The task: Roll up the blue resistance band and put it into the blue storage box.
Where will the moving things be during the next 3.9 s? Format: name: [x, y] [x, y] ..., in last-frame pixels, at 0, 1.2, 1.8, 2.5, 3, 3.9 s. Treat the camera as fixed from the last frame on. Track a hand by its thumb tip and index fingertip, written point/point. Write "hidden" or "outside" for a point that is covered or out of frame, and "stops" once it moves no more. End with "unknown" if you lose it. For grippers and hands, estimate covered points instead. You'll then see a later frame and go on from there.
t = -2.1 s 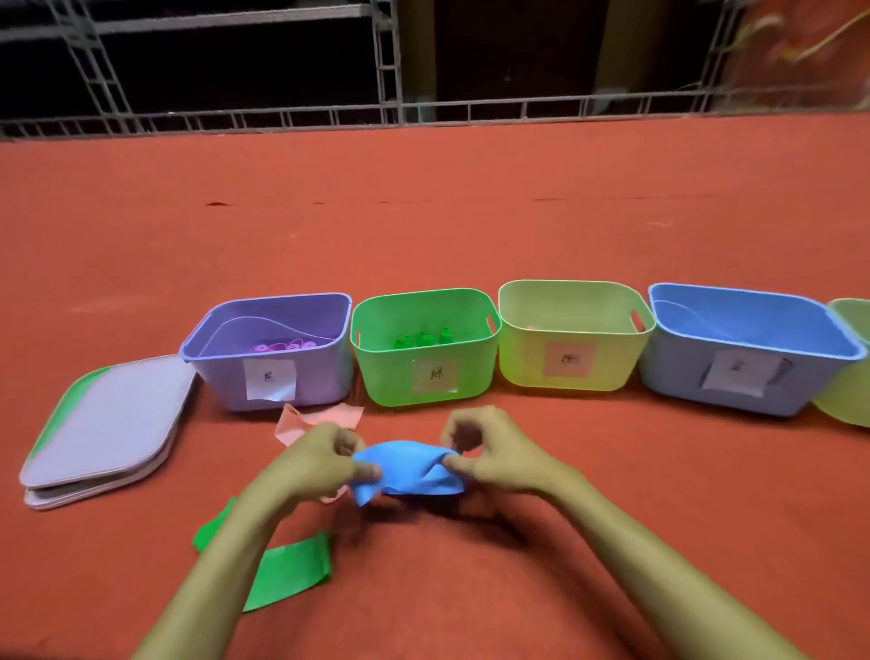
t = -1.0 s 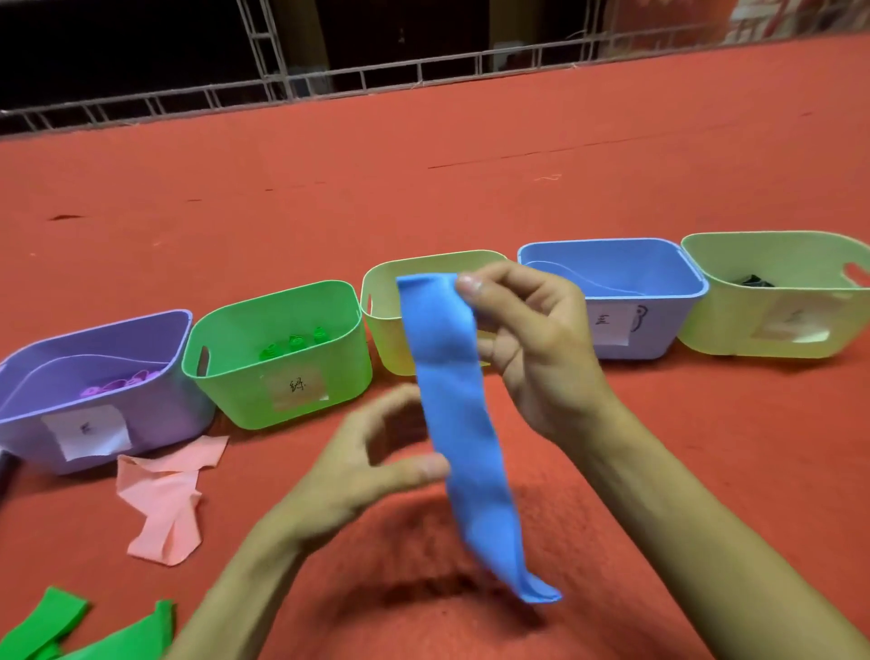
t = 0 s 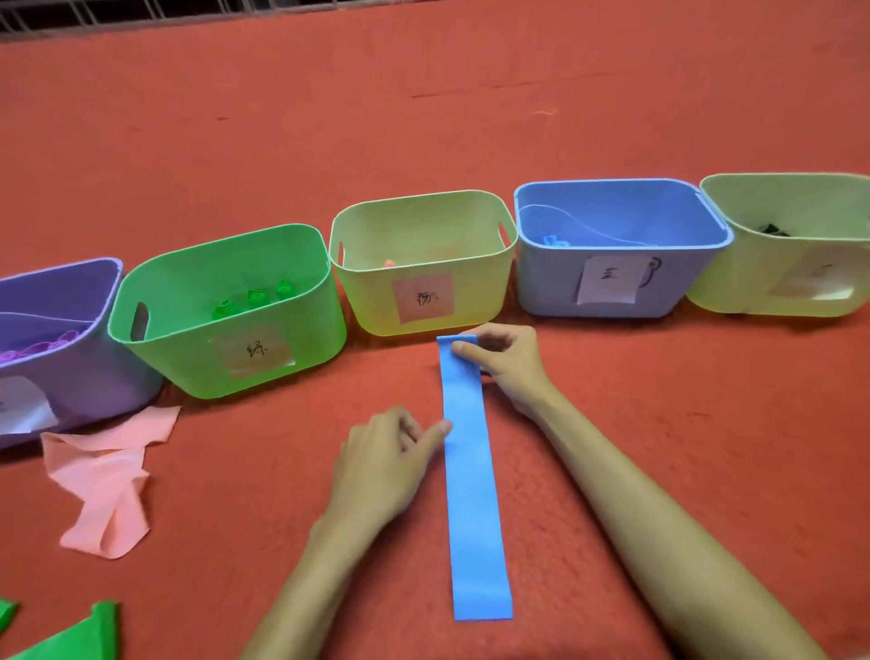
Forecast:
left hand: [447, 426]/[420, 444] [450, 348]/[452, 353] [448, 349]/[451, 351] [448, 355]/[450, 349] [455, 359]/[451, 347] [449, 357]/[452, 358]

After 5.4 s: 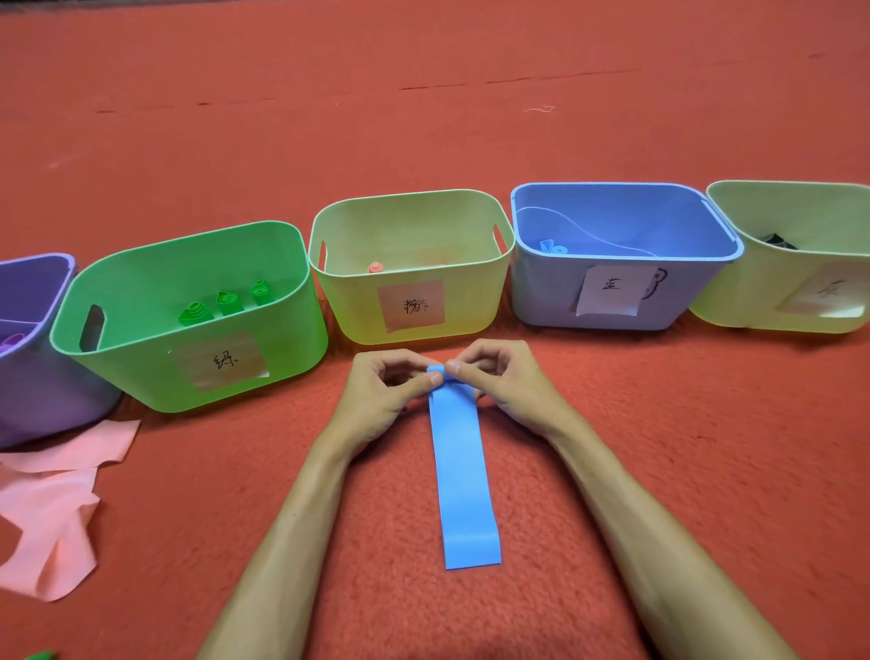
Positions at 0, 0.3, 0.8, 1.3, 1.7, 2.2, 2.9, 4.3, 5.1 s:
blue resistance band: [462, 465] [463, 456] [462, 449] [459, 438] [456, 426] [457, 416] [448, 399] [437, 365] [589, 231]
left hand: [438, 378]/[441, 371] [439, 371]/[443, 374] [443, 375]/[445, 368] [444, 382]/[444, 368] [440, 377]/[442, 368] [441, 373]/[444, 371] [440, 371]/[440, 366] [441, 385]/[438, 366] [570, 258]/[577, 232]
right hand: [448, 367]/[453, 373] [451, 373]/[454, 368] [454, 370]/[457, 370] [455, 370]/[458, 372] [455, 366]/[458, 362] [451, 374]/[456, 363] [453, 373]/[455, 355] [446, 368]/[447, 366] [593, 256]/[590, 237]

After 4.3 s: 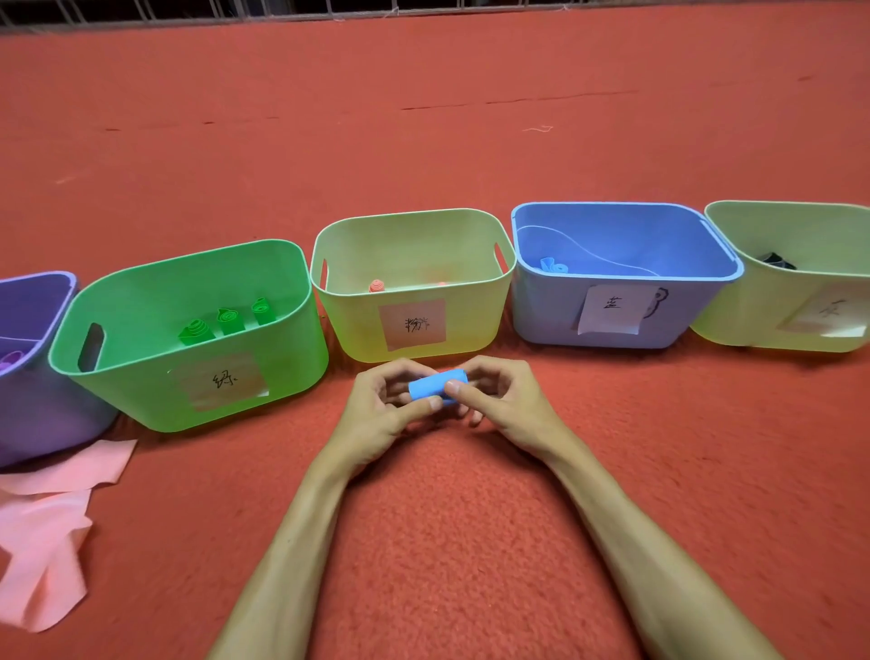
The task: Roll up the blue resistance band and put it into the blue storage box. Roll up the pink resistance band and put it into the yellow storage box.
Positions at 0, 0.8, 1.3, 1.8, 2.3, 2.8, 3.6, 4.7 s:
blue resistance band: [438, 385] [590, 254] [603, 256] [603, 267] [640, 276] stops
pink resistance band: [41, 528] [41, 528] [41, 528] [41, 528] [41, 528] [41, 528] [193, 524] [443, 433]
left hand: [442, 405]/[439, 385] [572, 280]/[578, 254] [592, 268]/[585, 254] [590, 281]/[587, 261] [455, 308]/[458, 323] outside [194, 484]/[175, 485] [401, 400]/[413, 370]
right hand: [447, 387]/[448, 386] [595, 278]/[592, 259] [603, 272]/[620, 261] [608, 284]/[614, 259] [447, 266]/[462, 281] [60, 551]/[86, 542] [278, 500]/[237, 500] [452, 388]/[420, 317]

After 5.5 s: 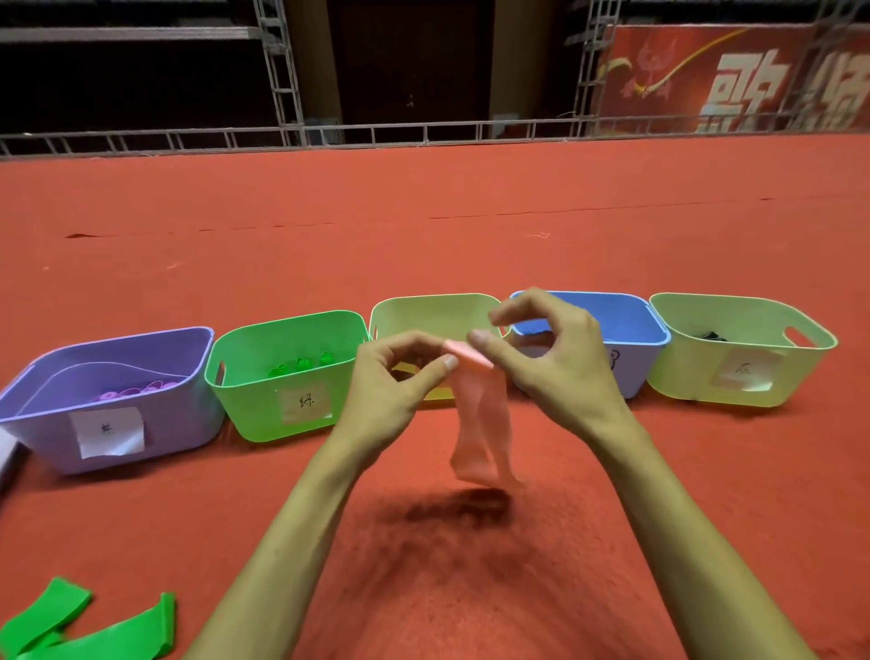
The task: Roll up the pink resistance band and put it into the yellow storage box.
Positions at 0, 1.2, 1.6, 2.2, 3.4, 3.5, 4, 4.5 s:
pink resistance band: [481, 415] [474, 389] [487, 383] [532, 372] [463, 522] [461, 531] [461, 531] [461, 521]
left hand: [453, 362]/[458, 357] [467, 475]/[477, 489] [423, 471]/[420, 444] [428, 503]/[426, 475] [487, 631]/[463, 636] [490, 618]/[479, 652] [453, 427]/[451, 427] [454, 412]/[460, 418]
right hand: [472, 332]/[497, 336] [481, 284]/[481, 281] [556, 291]/[553, 285] [582, 282]/[581, 274] [469, 395]/[469, 393] [466, 410]/[466, 411] stops

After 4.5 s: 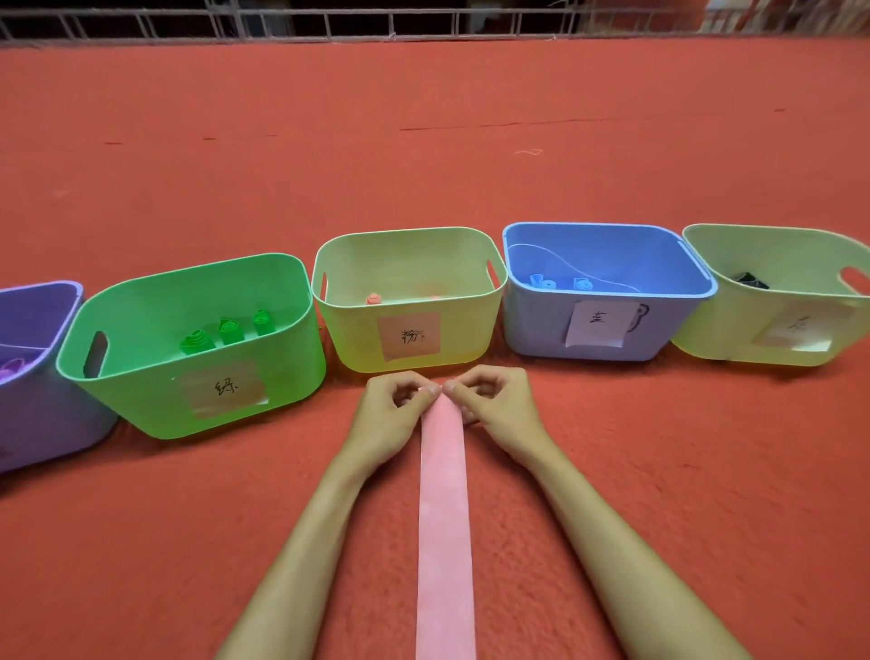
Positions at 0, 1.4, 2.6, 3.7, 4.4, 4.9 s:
pink resistance band: [444, 525] [444, 537] [441, 536] [437, 517] [434, 497] [434, 489]
left hand: [433, 389]/[441, 398] [431, 399]/[435, 399] [432, 402]/[429, 397] [425, 401]/[422, 401] stops

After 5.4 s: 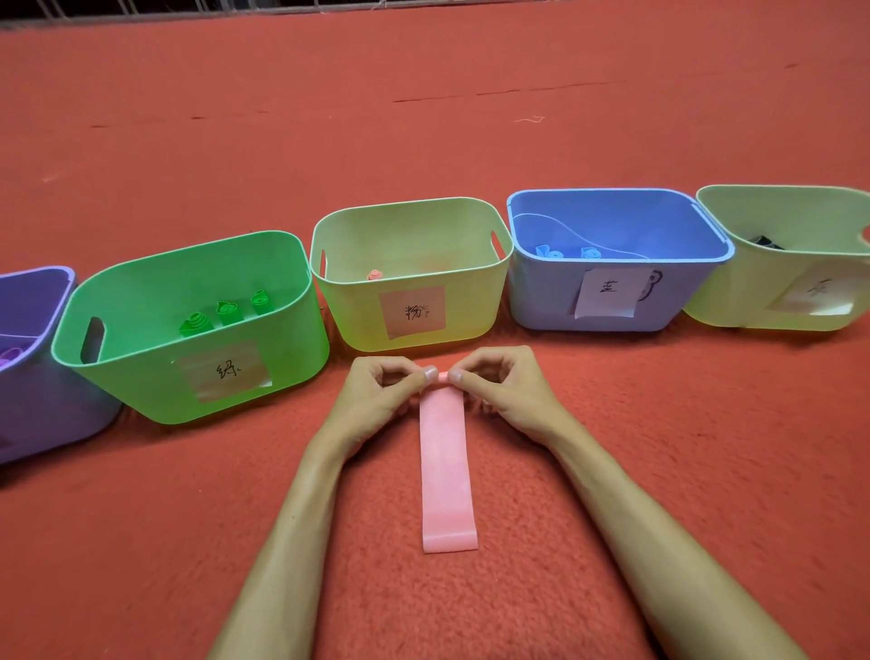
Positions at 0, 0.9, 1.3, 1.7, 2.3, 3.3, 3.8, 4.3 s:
pink resistance band: [444, 460] [442, 450] [444, 447] [439, 438] [440, 429] [443, 408] [444, 401] [443, 391]
left hand: [431, 373]/[434, 384] [432, 383]/[432, 378] [436, 382]/[435, 385] [434, 399]/[433, 378] [440, 389]/[437, 375] [440, 389]/[445, 382] stops

